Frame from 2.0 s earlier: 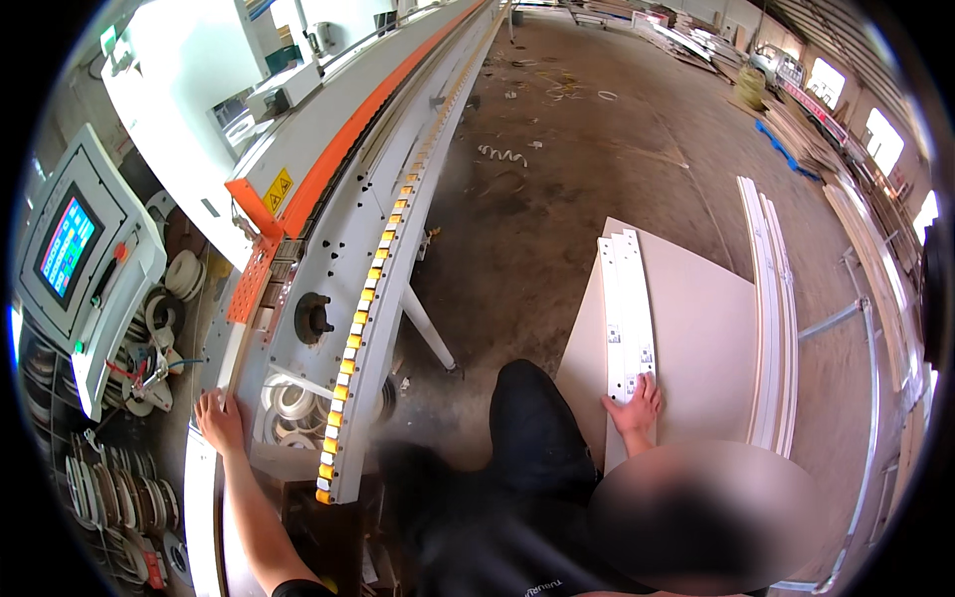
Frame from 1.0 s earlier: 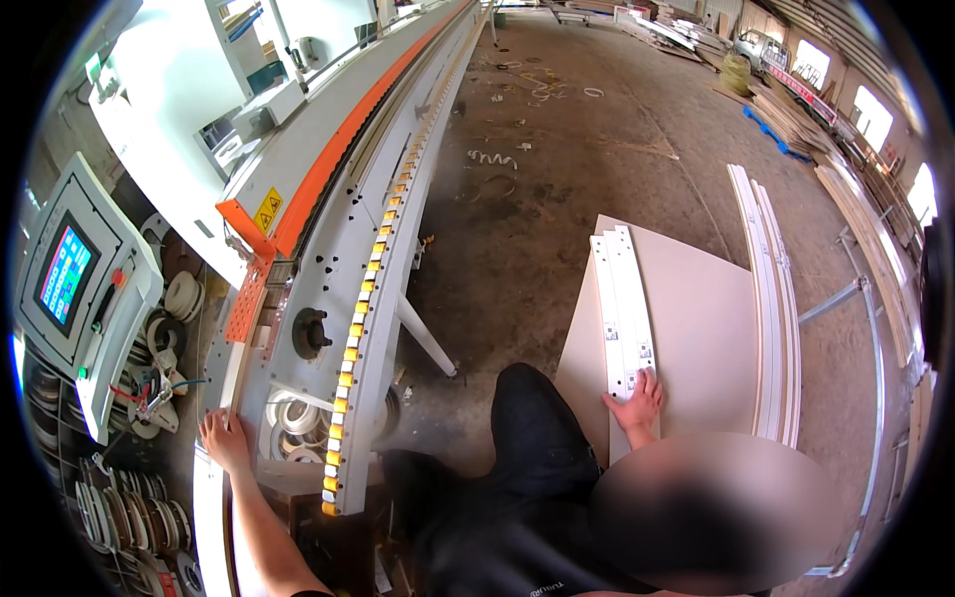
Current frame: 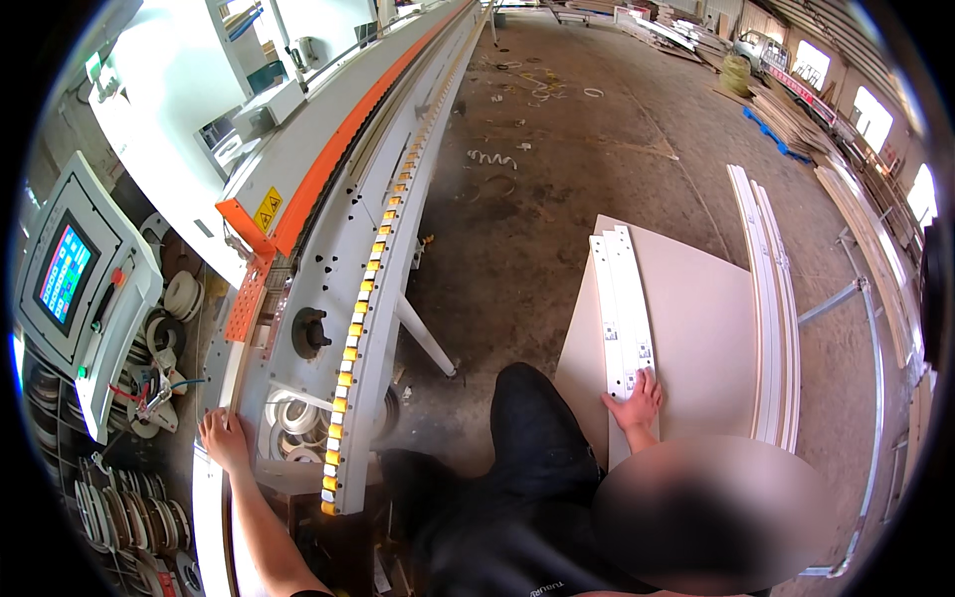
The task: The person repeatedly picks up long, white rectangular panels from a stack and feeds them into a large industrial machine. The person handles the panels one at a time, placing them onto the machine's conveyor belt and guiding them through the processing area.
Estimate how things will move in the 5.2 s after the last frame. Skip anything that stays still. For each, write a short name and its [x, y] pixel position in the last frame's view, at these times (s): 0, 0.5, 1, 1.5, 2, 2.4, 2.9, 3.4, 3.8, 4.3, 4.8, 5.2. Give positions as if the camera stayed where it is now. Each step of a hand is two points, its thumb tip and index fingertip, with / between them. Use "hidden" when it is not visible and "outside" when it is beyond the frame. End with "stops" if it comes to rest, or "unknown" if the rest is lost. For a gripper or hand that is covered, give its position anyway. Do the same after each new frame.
long white narrow panel: [216, 463] [217, 462] [216, 461] [226, 425] [227, 422] [231, 405] [236, 376] [243, 341] [241, 348] hidden hidden hidden
long white narrow panel: [643, 360] [643, 360] [643, 360] [643, 360] [643, 360] [643, 360] [643, 360] [643, 360] [647, 354] [654, 379] [665, 383] [582, 361]
left hand: [227, 414]/[223, 414] [228, 414]/[224, 413] [232, 409]/[227, 409] [243, 368]/[241, 373] [246, 365]/[241, 363] [228, 512]/[221, 508] [225, 483]/[225, 484] [232, 417]/[233, 421] [241, 388]/[241, 385] [237, 387]/[237, 389] [240, 388]/[240, 388] [337, 407]/[335, 391]
right hand: [606, 398]/[643, 370] [607, 398]/[644, 370] [615, 396]/[646, 368] [619, 396]/[649, 367] [615, 392]/[648, 366] [619, 391]/[651, 366] [622, 390]/[652, 365] [618, 392]/[649, 366] [624, 384]/[650, 364] [647, 407]/[668, 399] [661, 407]/[676, 402] [633, 427]/[645, 407]

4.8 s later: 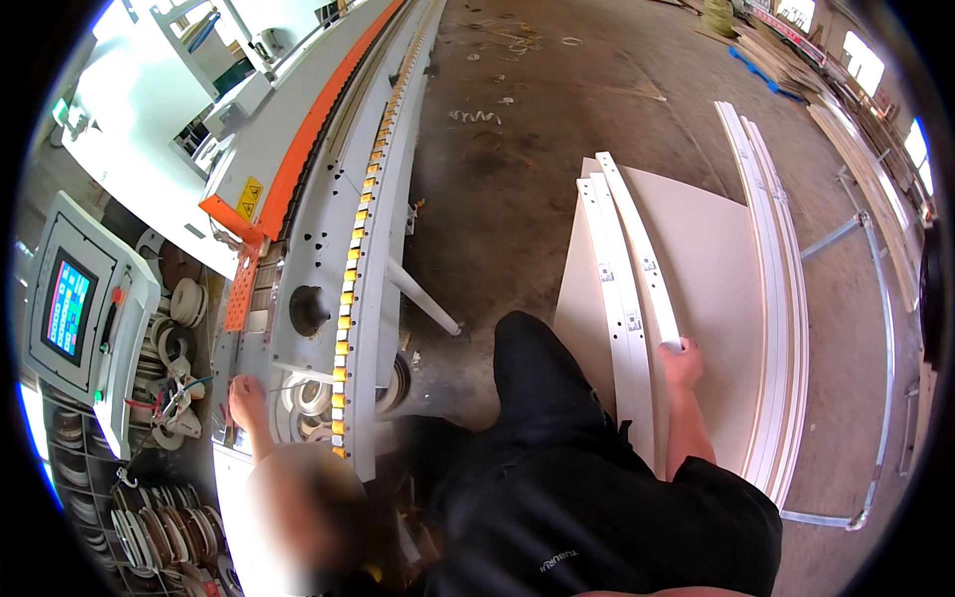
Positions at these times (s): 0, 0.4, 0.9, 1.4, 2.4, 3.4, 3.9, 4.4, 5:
long white narrow panel: [667, 322] [575, 306] [416, 434] [273, 434] [238, 455] [232, 446] [233, 435] stops
left hand: [248, 377]/[248, 378] [337, 378]/[333, 362] [425, 441]/[424, 434] [286, 487]/[271, 474] [242, 398]/[243, 400] stops
right hand: [665, 348]/[680, 342] [637, 369]/[647, 348] [520, 396]/[512, 375] [519, 369]/[517, 364] [508, 401]/[516, 400] [466, 428]/[467, 422] stops

